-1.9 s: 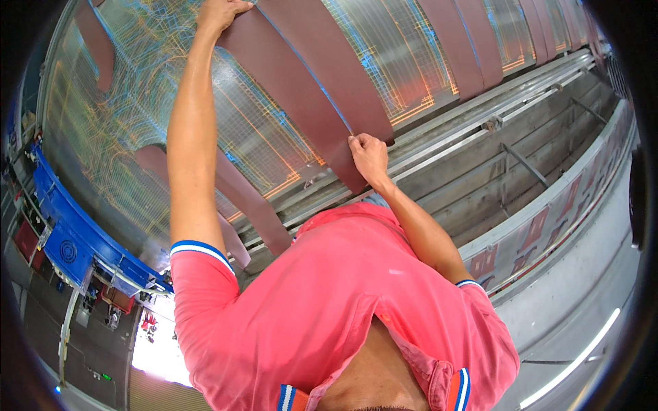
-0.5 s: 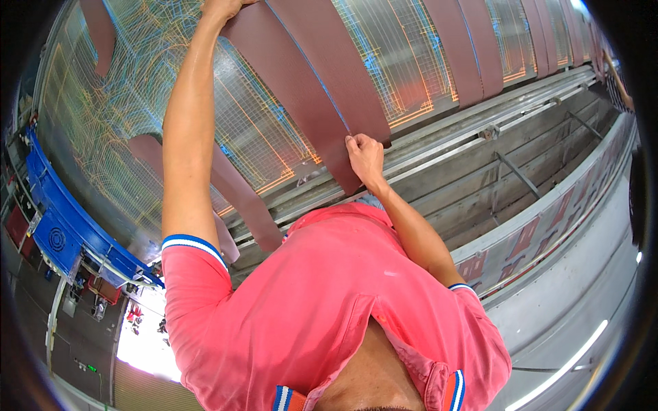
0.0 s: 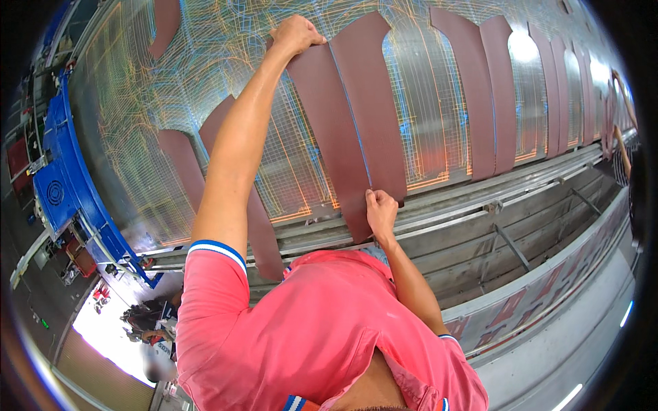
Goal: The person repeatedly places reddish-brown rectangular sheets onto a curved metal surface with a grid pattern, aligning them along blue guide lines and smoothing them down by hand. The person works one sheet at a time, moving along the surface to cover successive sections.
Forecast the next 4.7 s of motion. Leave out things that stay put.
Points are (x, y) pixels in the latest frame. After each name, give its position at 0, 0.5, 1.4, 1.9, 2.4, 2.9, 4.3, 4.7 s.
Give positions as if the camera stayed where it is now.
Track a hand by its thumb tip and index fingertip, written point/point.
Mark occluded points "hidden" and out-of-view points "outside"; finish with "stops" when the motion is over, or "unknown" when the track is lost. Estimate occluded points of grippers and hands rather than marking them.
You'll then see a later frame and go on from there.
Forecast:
reddish-brown sheet: (331, 132) (332, 131) (340, 162) (333, 138) (338, 148) (337, 154) (261, 189) (261, 189)
reddish-brown sheet: (255, 216) (255, 216) (255, 216) (255, 216) (255, 216) (255, 216) (242, 198) (237, 202)
left hand: (324, 41)/(313, 41) (324, 37)/(304, 27) (374, 134)/(370, 98) (371, 179)/(372, 153) (373, 209)/(368, 198) (377, 207)/(371, 205) (250, 259)/(249, 249) (255, 250)/(253, 243)
right hand: (369, 189)/(371, 197) (370, 188)/(372, 196) (368, 184)/(371, 192) (372, 187)/(383, 192) (389, 198)/(394, 195) (392, 195)/(390, 185) (257, 122)/(230, 99) (237, 103)/(236, 97)

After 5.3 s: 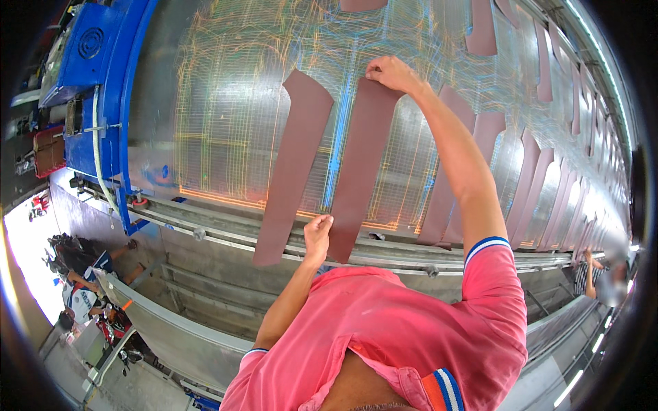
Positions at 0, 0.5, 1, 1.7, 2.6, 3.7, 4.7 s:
reddish-brown sheet: (361, 164) (360, 160) (360, 161) (357, 164) (359, 163) (352, 162) (363, 148)
left hand: (331, 218)/(331, 216) (328, 218)/(329, 222) (330, 217)/(329, 224) (330, 215)/(330, 224) (330, 215)/(329, 224) (323, 217)/(311, 225) (275, 202)/(271, 196)
right hand: (368, 75)/(370, 73) (361, 72)/(366, 72) (360, 74)/(364, 71) (362, 68)/(366, 65) (361, 69)/(367, 66) (361, 89)/(372, 66) (335, 234)/(339, 237)

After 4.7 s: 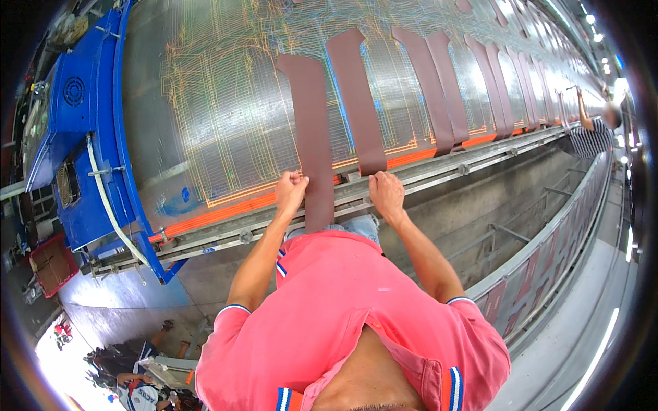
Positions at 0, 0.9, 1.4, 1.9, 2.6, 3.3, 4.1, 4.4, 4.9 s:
reddish-brown sheet: (313, 139) (315, 132) (321, 131) (318, 127) (319, 118) stops
left hand: (306, 178)/(298, 176) (287, 112)/(299, 121) (298, 66)/(295, 61) (288, 55)/(292, 47) (306, 49)/(303, 46) (315, 49)/(308, 47) (313, 50)/(307, 46) (311, 47)/(303, 45) (309, 47)/(301, 46)
right hand: (373, 177)/(377, 179) (326, 182)/(325, 183) (351, 194)/(348, 192) (348, 182)/(347, 184) (351, 174)/(350, 178) (355, 169)/(354, 176) stops

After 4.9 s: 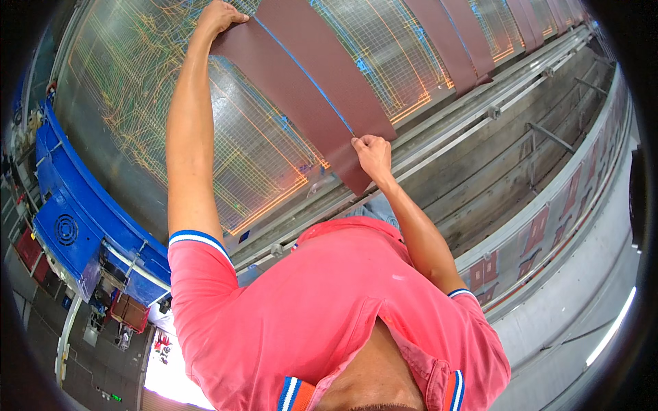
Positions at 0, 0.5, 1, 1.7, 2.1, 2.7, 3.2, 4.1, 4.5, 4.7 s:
reddish-brown sheet: (296, 100) (297, 100) (297, 96) (316, 112) (299, 97) (297, 93) (288, 91) stops
left hand: (244, 18)/(235, 21) (246, 19)/(236, 21) (250, 19)/(241, 19) (318, 78)/(293, 40) (357, 129)/(339, 94) (346, 147)/(346, 121) (365, 162)/(343, 127) (385, 163)/(369, 137) (302, 240)/(287, 221) (271, 276)/(263, 263)
right hand: (355, 139)/(359, 145) (356, 139)/(361, 146) (358, 137)/(365, 149) (358, 134)/(364, 145) (360, 137)/(376, 144) (362, 160)/(362, 154) (316, 92)/(302, 68) (367, 140)/(360, 122) (340, 119)/(348, 108) (283, 182)/(282, 168)

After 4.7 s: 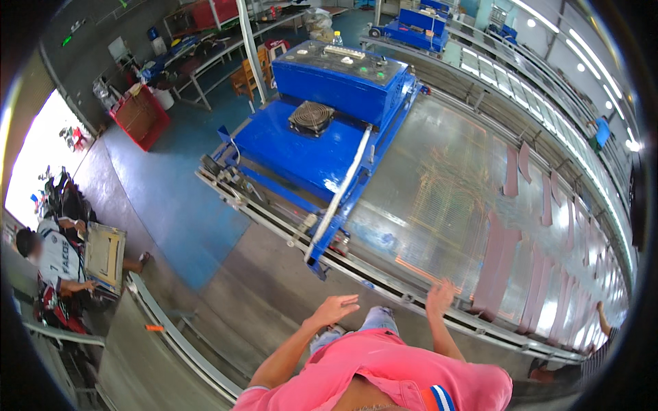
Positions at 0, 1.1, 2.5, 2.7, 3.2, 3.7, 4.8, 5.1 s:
left hand: (358, 306)/(357, 296) (183, 145)/(185, 147) (227, 87)/(226, 88) (253, 67)/(253, 69) (276, 75)/(274, 77) (349, 58)/(348, 62) (451, 86)/(449, 88) (484, 100)/(483, 103)
right hand: (435, 284)/(444, 279) (198, 148)/(202, 153) (253, 121)/(250, 126) (265, 115)/(259, 118) (308, 63)/(307, 69) (339, 74)/(335, 78) (434, 95)/(431, 98) (457, 104)/(454, 107)

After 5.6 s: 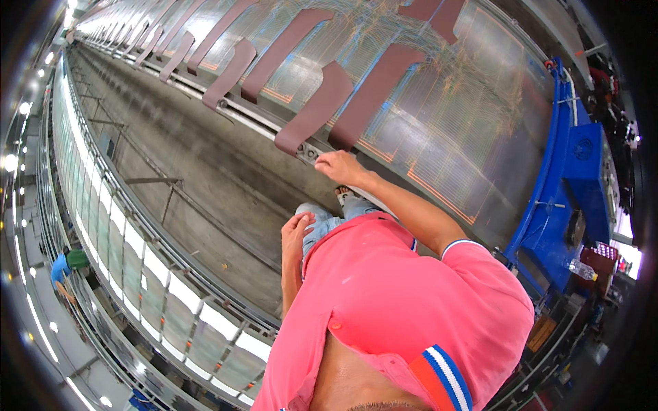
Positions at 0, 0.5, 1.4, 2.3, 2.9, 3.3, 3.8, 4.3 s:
reddish-brown sheet: (316, 110) (316, 110) (318, 107) (315, 119) (310, 96) (310, 98) (327, 102) (328, 100)
left hand: (305, 216)/(310, 212) (289, 110)/(291, 113) (312, 78)/(317, 75) (387, 80)/(393, 65) (335, 62)/(328, 66) (329, 64)/(333, 66) (350, 39)/(354, 35) (358, 65)/(362, 61)
right hand: (318, 166)/(319, 164) (327, 136)/(327, 147) (314, 137)/(313, 135) (305, 148)/(308, 156) (299, 115)/(314, 112) (299, 123)/(310, 121) (308, 138)/(307, 145) (301, 141)/(306, 147)

